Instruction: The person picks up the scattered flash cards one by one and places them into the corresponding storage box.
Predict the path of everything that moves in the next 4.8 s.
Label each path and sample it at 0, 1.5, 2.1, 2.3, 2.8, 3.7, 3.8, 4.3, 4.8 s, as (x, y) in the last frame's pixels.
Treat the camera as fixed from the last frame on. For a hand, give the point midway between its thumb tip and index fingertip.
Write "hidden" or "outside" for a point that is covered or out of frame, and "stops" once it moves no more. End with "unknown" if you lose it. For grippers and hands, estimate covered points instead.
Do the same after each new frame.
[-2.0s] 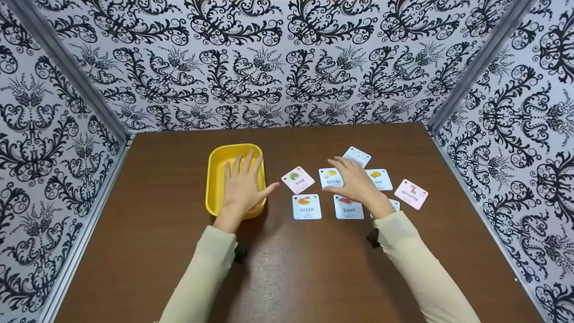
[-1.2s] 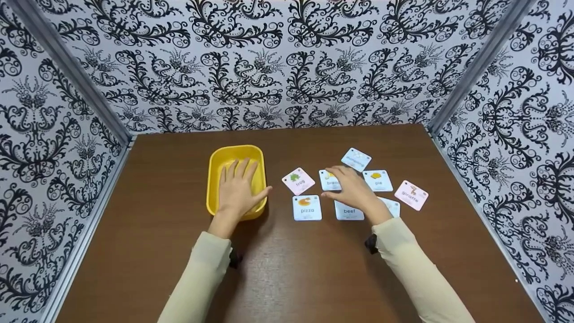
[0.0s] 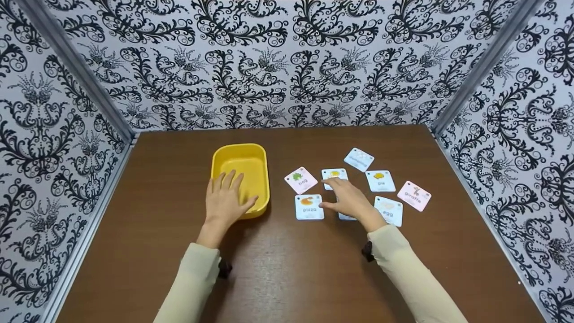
pizza flash card: (309, 207) (309, 207) (309, 207) (309, 207) (310, 206) (313, 210) (313, 210) (310, 197) (296, 186)
left hand: (251, 187) (235, 195) stops
right hand: (323, 195) (317, 206) (318, 207) (318, 208) (318, 207) (323, 203) (324, 202) (324, 191) (311, 181)

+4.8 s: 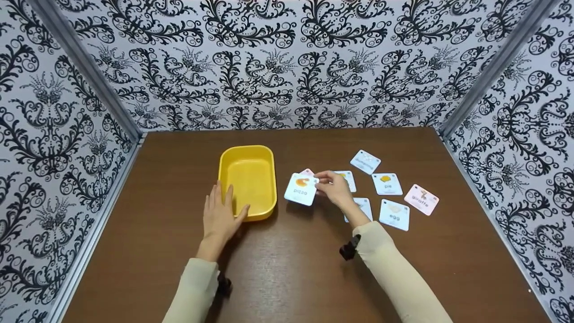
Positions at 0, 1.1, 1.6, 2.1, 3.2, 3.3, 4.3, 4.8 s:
pizza flash card: (301, 188) (261, 186) (257, 194) (257, 197) (251, 197) stops
left hand: (241, 198) (244, 193) (237, 188) stops
right hand: (317, 184) (271, 177) (264, 183) (264, 186) (259, 184) (260, 183) (300, 181) (325, 186)

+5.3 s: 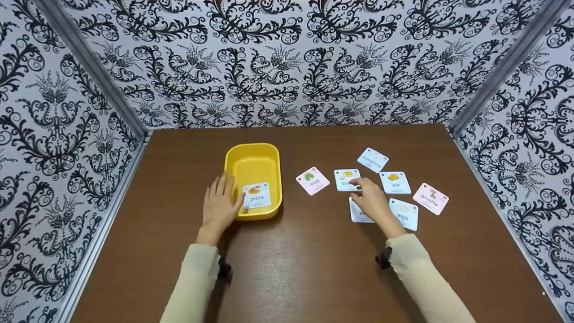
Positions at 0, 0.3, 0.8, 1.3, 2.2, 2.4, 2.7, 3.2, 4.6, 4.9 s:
beef flash card: (363, 210) (363, 210) (363, 210) (363, 210) (364, 210) (363, 210) (361, 208) (346, 196) (266, 180) (261, 186)
right hand: (352, 191) (360, 195) (369, 199) (372, 203) (370, 206) (370, 207) (370, 204) (359, 193) (278, 174) (271, 177)

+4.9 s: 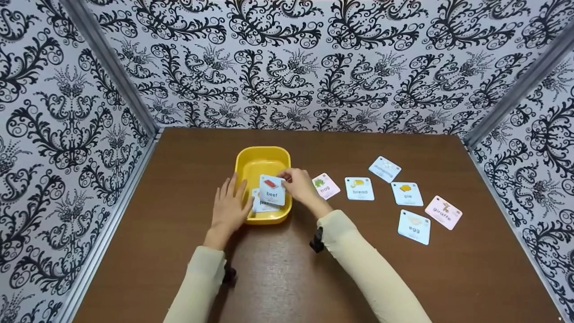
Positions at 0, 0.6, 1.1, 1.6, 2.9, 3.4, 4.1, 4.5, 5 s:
right hand: (282, 181) (276, 182) (279, 180) (280, 179) (323, 186) (343, 194) (386, 205) (409, 211) (423, 218)

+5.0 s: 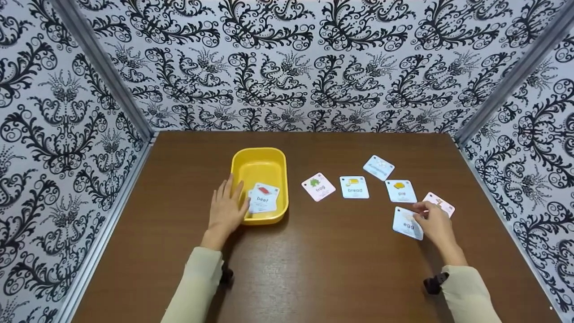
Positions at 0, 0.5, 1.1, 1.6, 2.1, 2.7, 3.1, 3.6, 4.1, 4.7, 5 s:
egg flash card: (408, 223) (408, 223) (408, 223) (409, 224) (409, 224) (409, 225) (405, 223) (398, 216) (373, 205) (335, 190) (315, 187)
right hand: (417, 214) (421, 218) (419, 223) (418, 223) (420, 224) (422, 221) (419, 218) (411, 208) (387, 197) (349, 183) (330, 179)

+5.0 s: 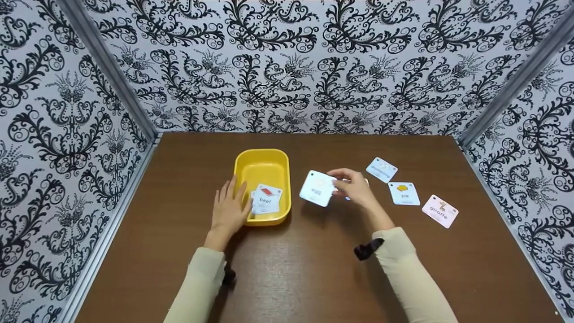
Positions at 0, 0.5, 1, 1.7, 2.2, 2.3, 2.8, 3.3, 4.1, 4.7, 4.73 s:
egg flash card: (317, 188) (292, 190) (273, 197) (276, 197) (269, 202) stops
right hand: (333, 181) (303, 182) (283, 188) (285, 187) (287, 188) (290, 188) (318, 189) (358, 191) (427, 203) (447, 213) (447, 213)

